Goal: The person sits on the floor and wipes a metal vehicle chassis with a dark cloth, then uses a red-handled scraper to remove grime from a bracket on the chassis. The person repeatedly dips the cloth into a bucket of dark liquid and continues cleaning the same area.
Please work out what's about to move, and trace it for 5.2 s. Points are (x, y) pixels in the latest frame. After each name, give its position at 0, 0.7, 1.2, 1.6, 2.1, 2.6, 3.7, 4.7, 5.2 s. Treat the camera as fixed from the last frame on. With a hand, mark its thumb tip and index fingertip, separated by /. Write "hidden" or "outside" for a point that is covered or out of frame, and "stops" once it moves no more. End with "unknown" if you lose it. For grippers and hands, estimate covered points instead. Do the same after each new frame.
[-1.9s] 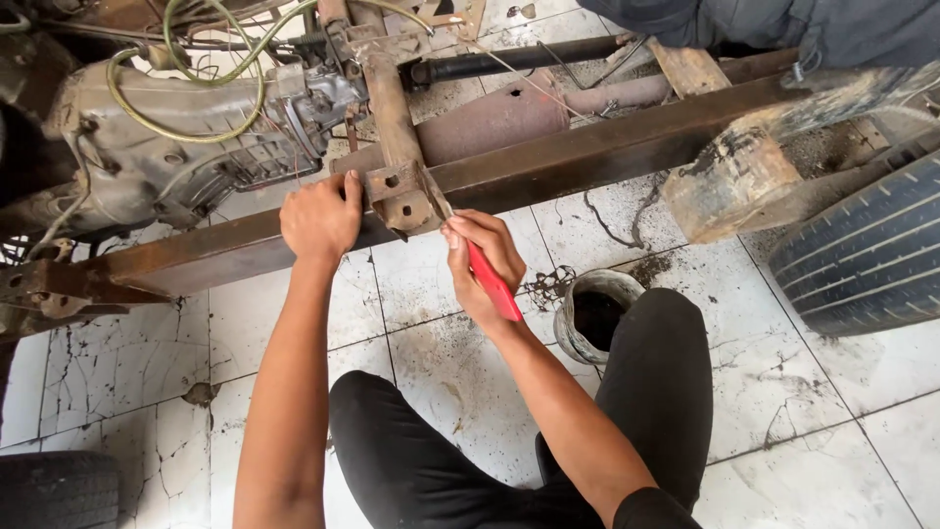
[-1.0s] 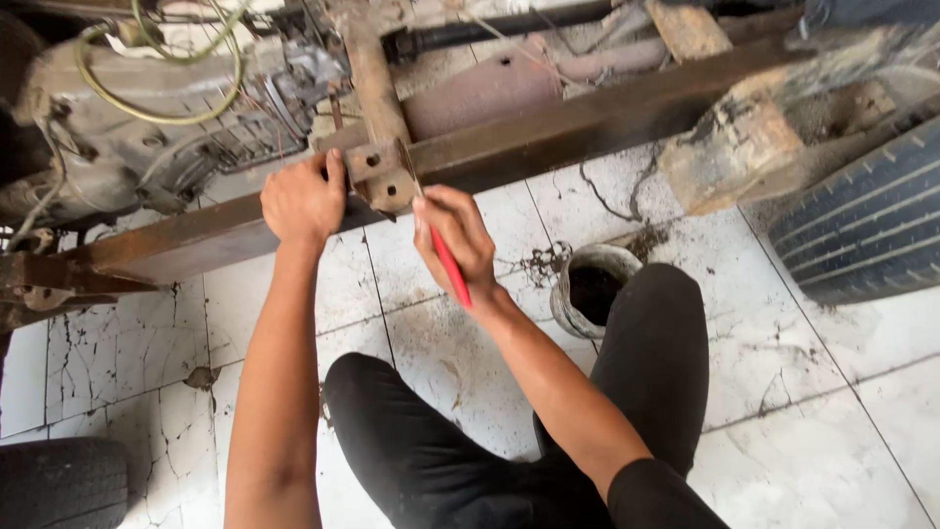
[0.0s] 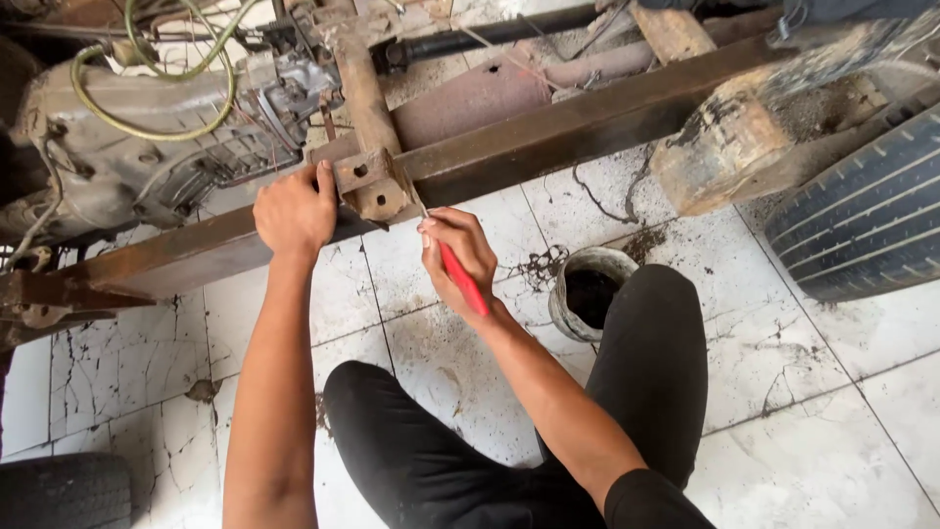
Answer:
red-handled scraper knife: (445, 253) (450, 265) (461, 263) (482, 270) (489, 305) (482, 257) (489, 202) (421, 257) (413, 258)
right hand: (429, 231)/(430, 219) (432, 251)/(434, 241) (447, 249)/(446, 239) (467, 267)/(474, 248) (495, 325)/(484, 281) (481, 278)/(482, 259) (505, 209)/(497, 195) (419, 267)/(422, 241) (412, 275)/(414, 245)

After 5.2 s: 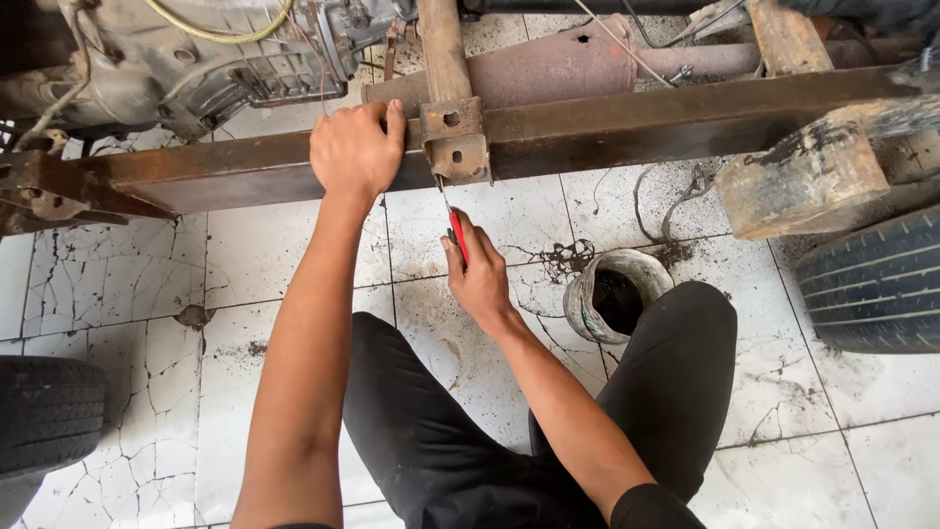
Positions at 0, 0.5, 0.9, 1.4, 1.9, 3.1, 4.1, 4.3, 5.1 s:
red-handled scraper knife: (455, 225) (468, 231) (448, 228) (449, 225) (451, 222) (450, 222) (477, 223) (479, 218) (471, 220)
right hand: (450, 242)/(459, 212) (456, 248)/(465, 218) (443, 247)/(452, 218) (441, 247)/(448, 214) (434, 246)/(433, 225) (438, 242)/(447, 219) (463, 236)/(466, 224) (468, 233)/(469, 221) (463, 240)/(468, 226)

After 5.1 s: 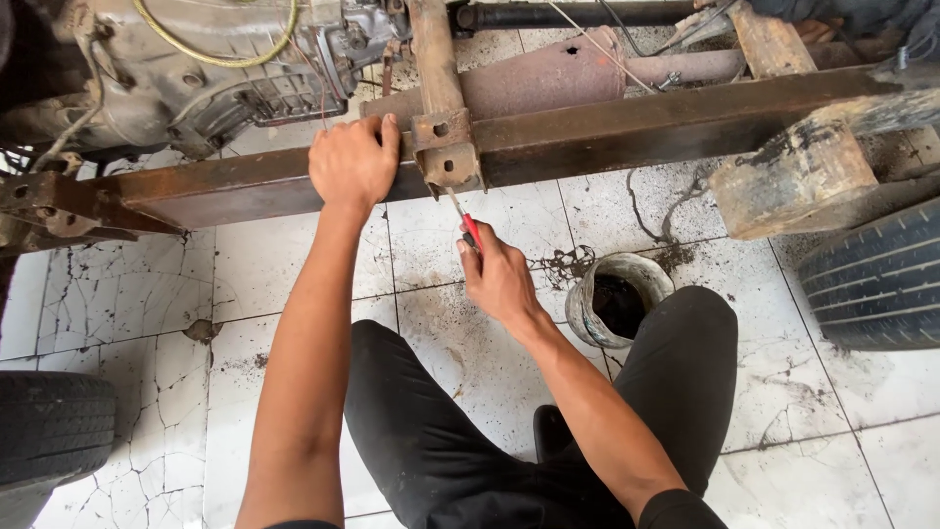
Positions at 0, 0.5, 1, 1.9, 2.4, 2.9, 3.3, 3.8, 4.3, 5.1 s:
red-handled scraper knife: (470, 228) (462, 235) (479, 228) (453, 217) (453, 218) (452, 214) (456, 216) (462, 214) (447, 230) (447, 232)
right hand: (463, 248)/(467, 234) (457, 253)/(466, 233) (473, 235)/(473, 226) (445, 216)/(443, 223) (451, 219)/(445, 223) (449, 217)/(448, 225) (450, 219)/(452, 220) (460, 218)/(461, 208) (443, 238)/(445, 239) (446, 243)/(449, 245)

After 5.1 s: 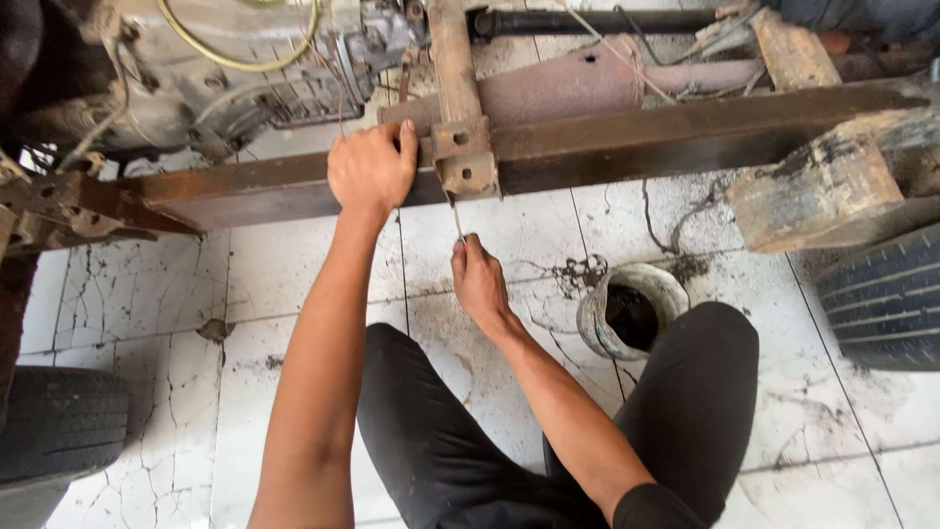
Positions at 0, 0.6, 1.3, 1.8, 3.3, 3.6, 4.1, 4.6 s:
red-handled scraper knife: (461, 238) (467, 226) (467, 237) (463, 227) (474, 283) (479, 285) (479, 286) (478, 253)
right hand: (460, 248)/(463, 251) (462, 239)/(463, 241) (467, 247)/(470, 246) (460, 235)/(467, 238) (460, 226)/(455, 232) (464, 226)/(460, 226) (465, 225)/(463, 215) (468, 239)/(473, 239)

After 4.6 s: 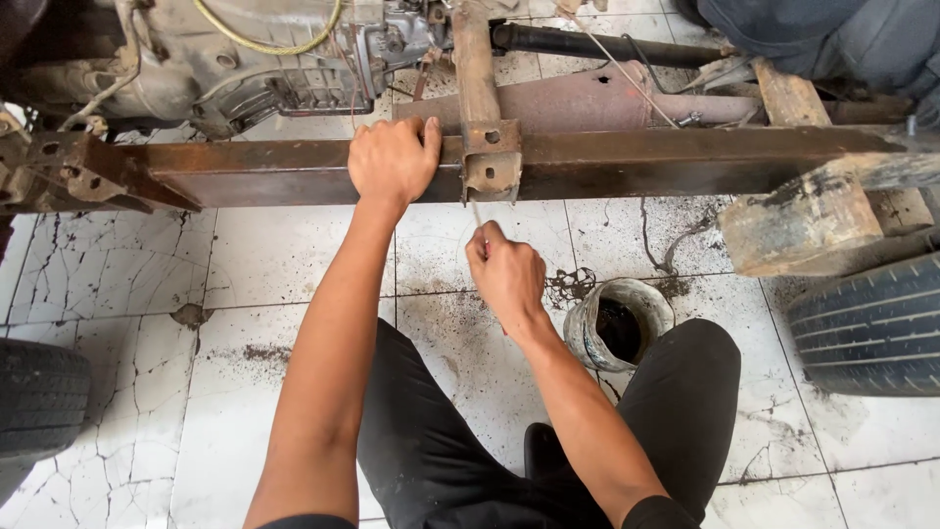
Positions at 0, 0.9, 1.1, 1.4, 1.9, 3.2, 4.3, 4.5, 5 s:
red-handled scraper knife: (485, 247) (511, 233) (515, 228) (516, 227) (514, 229) (507, 228) (519, 209) stops
right hand: (476, 232)/(481, 233) (506, 225)/(497, 217) (511, 225)/(496, 223) (502, 221)/(501, 208) (499, 220)/(495, 214) (499, 223)/(506, 229) (507, 209)/(499, 216) (509, 209)/(503, 226) (509, 210)/(502, 229)

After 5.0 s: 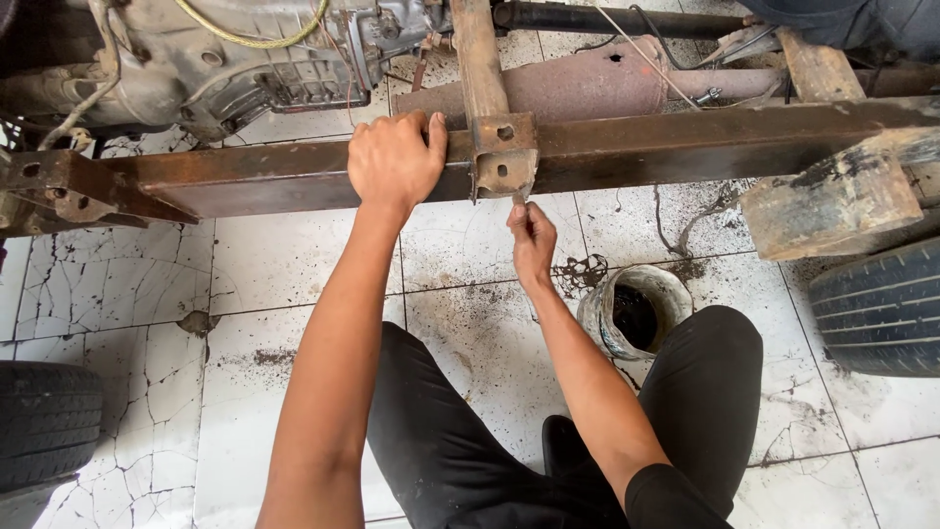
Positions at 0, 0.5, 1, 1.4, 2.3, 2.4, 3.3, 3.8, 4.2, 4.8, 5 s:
red-handled scraper knife: (524, 209) (520, 212) (522, 236) (517, 237) (517, 218) (526, 219) (526, 222) (518, 235) (520, 233) (518, 250) (517, 230)
right hand: (513, 208)/(506, 227) (513, 203)/(502, 220) (508, 223)/(505, 237) (511, 232)/(502, 217) (509, 214)/(512, 204) (517, 211)/(520, 200) (517, 215)/(520, 210) (513, 224)/(516, 219) (514, 219)/(517, 215) (515, 229)/(517, 224) (513, 215)/(517, 208)

